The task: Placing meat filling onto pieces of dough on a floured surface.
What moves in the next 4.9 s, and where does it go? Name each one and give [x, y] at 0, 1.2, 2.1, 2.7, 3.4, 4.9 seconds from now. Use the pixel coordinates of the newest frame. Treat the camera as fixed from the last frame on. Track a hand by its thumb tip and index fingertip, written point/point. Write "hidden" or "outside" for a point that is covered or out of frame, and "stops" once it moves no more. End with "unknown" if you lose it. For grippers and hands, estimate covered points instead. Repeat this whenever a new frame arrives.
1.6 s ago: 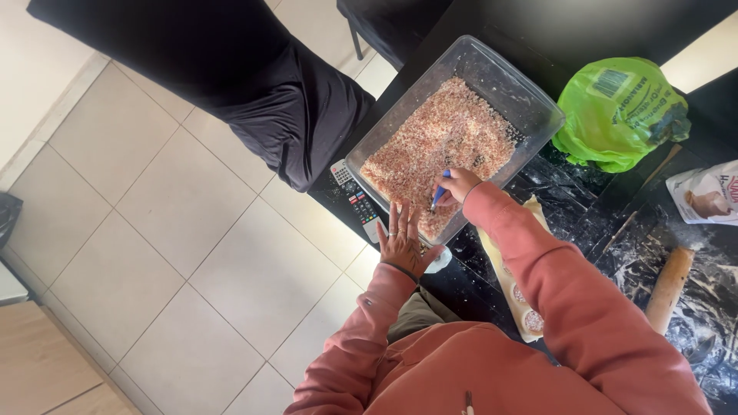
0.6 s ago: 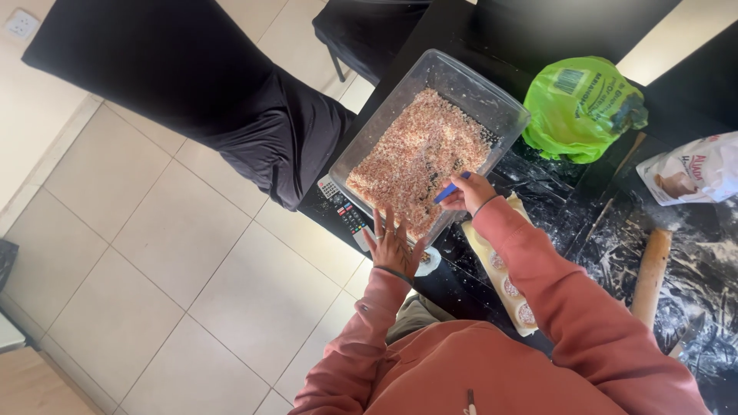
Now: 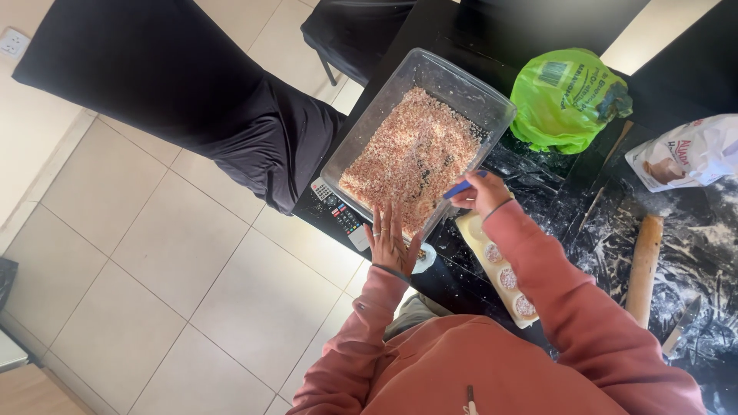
blue-handled metal spoon: [452, 193] [522, 250] [523, 254] [526, 256] [534, 269] [531, 273]
left hand: [421, 237]/[397, 205] [491, 262]/[496, 232] [506, 258]/[507, 222] [503, 256]/[505, 221] [504, 253]/[498, 216] [487, 253]/[499, 243]
right hand: [470, 173]/[463, 180] [548, 241]/[538, 244] [545, 246]/[535, 250] [545, 245]/[538, 252] [549, 270]/[543, 269] [545, 279]/[545, 276]

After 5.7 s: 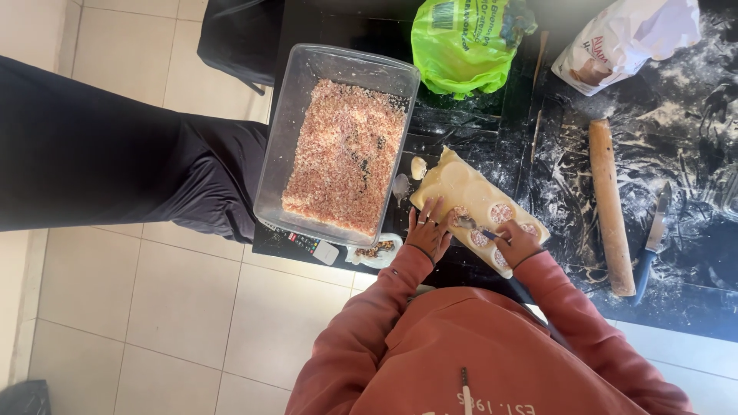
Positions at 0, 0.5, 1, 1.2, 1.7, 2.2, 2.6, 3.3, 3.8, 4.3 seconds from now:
left hand: [449, 234]/[454, 210] [448, 236]/[453, 217] [449, 238]/[452, 217] [448, 236]/[452, 216] [457, 235]/[459, 207] [457, 245]/[460, 220] [460, 247]/[462, 218] [461, 243]/[452, 211] stops
right hand: [496, 239]/[499, 230] [487, 238]/[487, 227] [477, 236]/[475, 227] [480, 239]/[478, 228] [491, 239]/[488, 229] [490, 238]/[489, 227] [489, 240]/[488, 229] [484, 238]/[483, 228] [487, 242]/[484, 232] [491, 240]/[490, 229]

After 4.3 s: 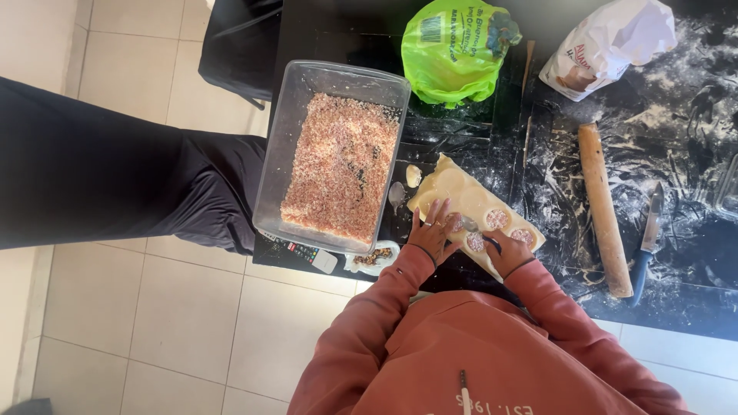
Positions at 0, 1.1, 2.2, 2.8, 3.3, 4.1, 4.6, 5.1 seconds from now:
blue-handled metal spoon: [483, 235] [468, 235] [471, 235] [486, 226] [486, 229] [485, 238] [482, 229] [478, 232]
left hand: [459, 244]/[458, 212] [456, 251]/[447, 218] [444, 247]/[441, 217] [451, 258]/[457, 235] [457, 253]/[461, 226] [452, 247]/[451, 224] [446, 247]/[448, 222] [448, 249]/[445, 220]
right hand: [486, 244]/[485, 233] [470, 243]/[471, 237] [480, 241]/[473, 233] [494, 234]/[489, 224] [495, 237]/[491, 226] [492, 246]/[487, 235] [489, 237]/[484, 228] [483, 240]/[480, 229]

